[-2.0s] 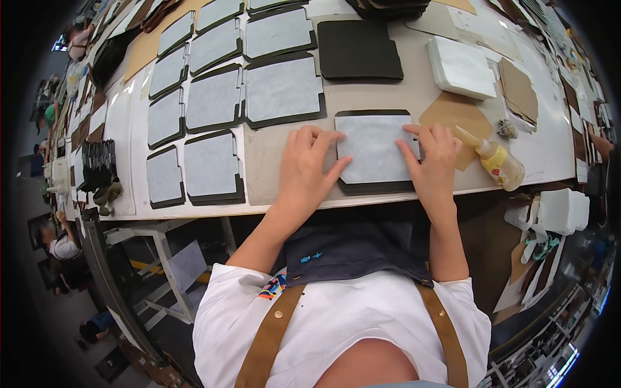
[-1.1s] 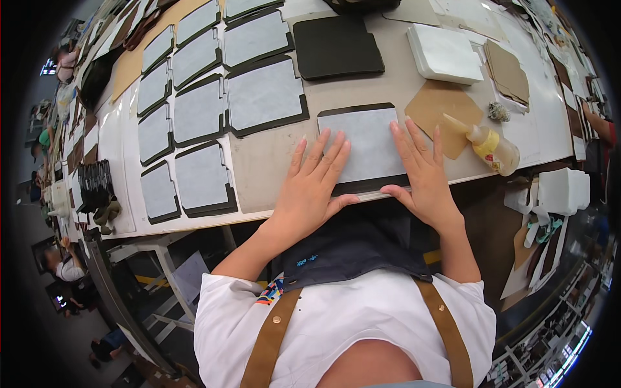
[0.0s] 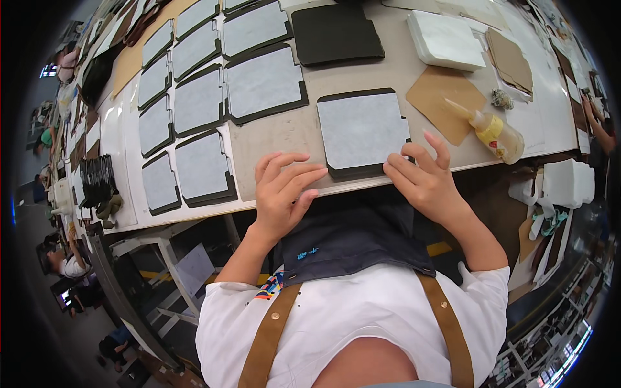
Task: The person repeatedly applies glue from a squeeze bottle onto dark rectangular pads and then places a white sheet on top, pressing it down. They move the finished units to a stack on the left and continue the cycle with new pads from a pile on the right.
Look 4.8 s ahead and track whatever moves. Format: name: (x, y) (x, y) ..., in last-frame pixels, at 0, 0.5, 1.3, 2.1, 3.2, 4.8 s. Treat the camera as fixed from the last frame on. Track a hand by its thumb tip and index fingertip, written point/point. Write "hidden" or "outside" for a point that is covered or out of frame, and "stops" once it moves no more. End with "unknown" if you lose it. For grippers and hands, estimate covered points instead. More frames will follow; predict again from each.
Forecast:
dark pad with white sheet glued on: (362, 133) (359, 145) (164, 186) (159, 185) stops
glue squeeze bottle: (497, 136) (497, 136) (497, 136) (501, 135) (466, 138) (415, 142)
left hand: (322, 187)/(322, 172) (312, 146)/(325, 155) (135, 183)/(145, 183) (274, 121)/(273, 108) (294, 122)/(300, 114) (292, 121)/(298, 115)
right hand: (398, 174)/(394, 169) (397, 180)/(398, 178) (471, 133)/(470, 120) (519, 146)/(515, 138) (469, 149)/(498, 131) (404, 161)/(454, 125)

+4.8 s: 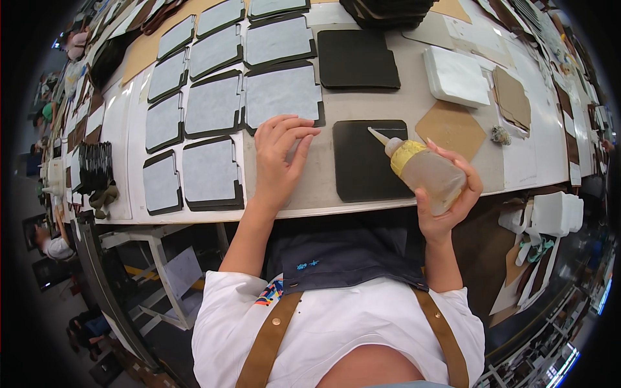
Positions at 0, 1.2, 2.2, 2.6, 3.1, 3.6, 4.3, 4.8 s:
glue squeeze bottle: (424, 173) (406, 121) (482, 125) (475, 123) (476, 140) (481, 154) (478, 165) (482, 186)
right hand: (410, 188)/(459, 160) (419, 133)/(431, 80) (515, 136)/(493, 101) (498, 136)/(494, 98) (498, 159)/(495, 109) (496, 177)/(504, 122) (496, 193)/(498, 130) (507, 208)/(499, 153)

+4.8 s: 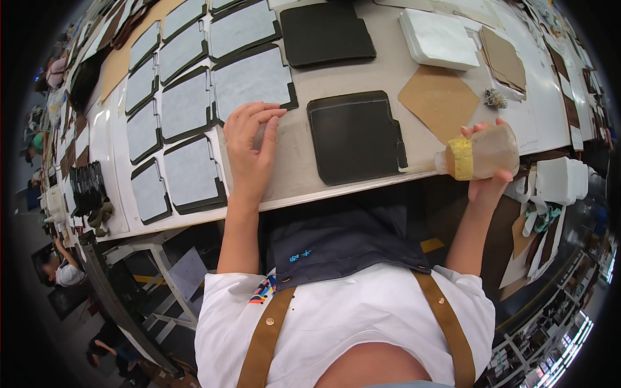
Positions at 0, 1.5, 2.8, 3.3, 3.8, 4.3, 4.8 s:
glue squeeze bottle: (478, 155) (393, 226) (490, 137) stops
thin white sheet: hidden hidden (439, 35) (522, 65) (440, 35) (422, 18) (362, 15)
thin white sheet: hidden hidden hidden (537, 70) (468, 32) (533, 87) (436, 41)
right hand: (509, 179)/(495, 118) (369, 263)/(434, 221) (437, 52)/(441, 54) (580, 105)/(576, 99) (495, 32)/(488, 30) (568, 79)/(565, 78) (422, 41)/(430, 13)

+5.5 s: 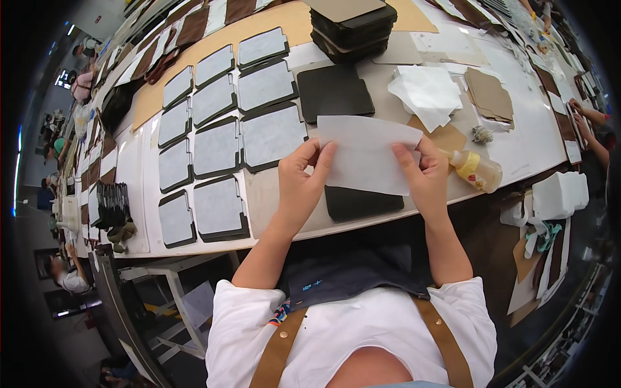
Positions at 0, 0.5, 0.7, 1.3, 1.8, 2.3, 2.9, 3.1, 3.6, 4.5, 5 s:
dark rectangular pad: (364, 198) (364, 198) (364, 198) (364, 198) (364, 198) (364, 198) (364, 198) (364, 198) (364, 198) (364, 198) (357, 182)
thin white sheet: (369, 154) (366, 183) (361, 182) stops
left hand: (331, 146)/(333, 147) (337, 193)/(330, 162) (335, 193)/(336, 173) stops
right hand: (392, 150)/(389, 141) (391, 182)/(395, 183) (386, 181)/(394, 182) (385, 178)/(394, 176) (386, 175)/(390, 160) (387, 177)/(388, 166) (388, 178)/(388, 164) (388, 178)/(389, 164) (387, 176)/(390, 148) (375, 241)/(380, 190) (384, 221)/(387, 208)

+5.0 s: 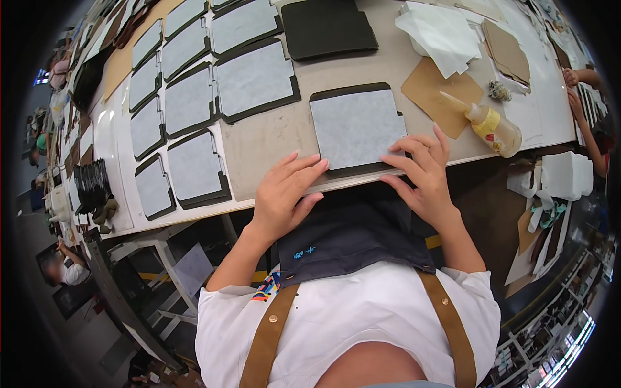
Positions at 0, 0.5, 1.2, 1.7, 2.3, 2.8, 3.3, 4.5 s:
glue squeeze bottle: (495, 129) (495, 129) (495, 129) (495, 129) (495, 129) (495, 135) (479, 137) (461, 132)
dark rectangular pad: (357, 130) (358, 128) (276, 126) outside outside stops
thin white sheet: (357, 129) (358, 128) (275, 125) outside outside stops
left hand: (323, 194)/(325, 163) (309, 170)/(310, 150) (239, 123)/(236, 116) outside (246, 34)/(251, 23) (314, 142)/(324, 122) (351, 169)/(362, 142) unknown
right hand: (388, 176)/(392, 162) (384, 166)/(389, 159) (412, 145)/(414, 133) (418, 131)/(420, 125) (463, 139)/(465, 130) (510, 145)/(513, 132) (485, 160)/(510, 124) (461, 147)/(494, 117)

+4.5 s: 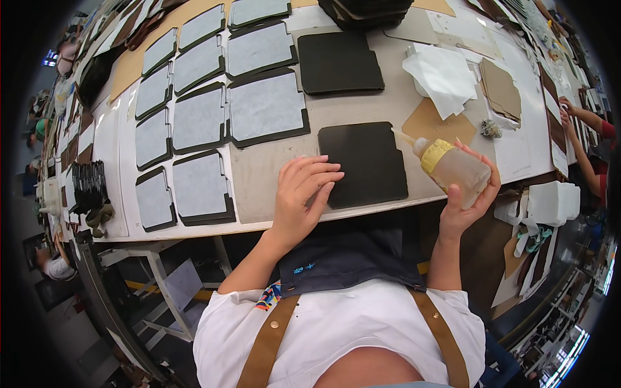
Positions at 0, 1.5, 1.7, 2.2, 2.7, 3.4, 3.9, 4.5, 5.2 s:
glue squeeze bottle: (454, 170) (409, 178) (391, 178) (408, 135) (395, 120) (403, 166) (471, 117) (463, 124) (469, 146)
right hand: (453, 185)/(485, 156) (390, 198)/(441, 161) (374, 204)/(421, 159) (422, 153)/(439, 99) (409, 131)/(414, 79) (433, 174)/(412, 114) (496, 124)/(482, 93) (481, 135)/(479, 94) (484, 165)/(490, 112)

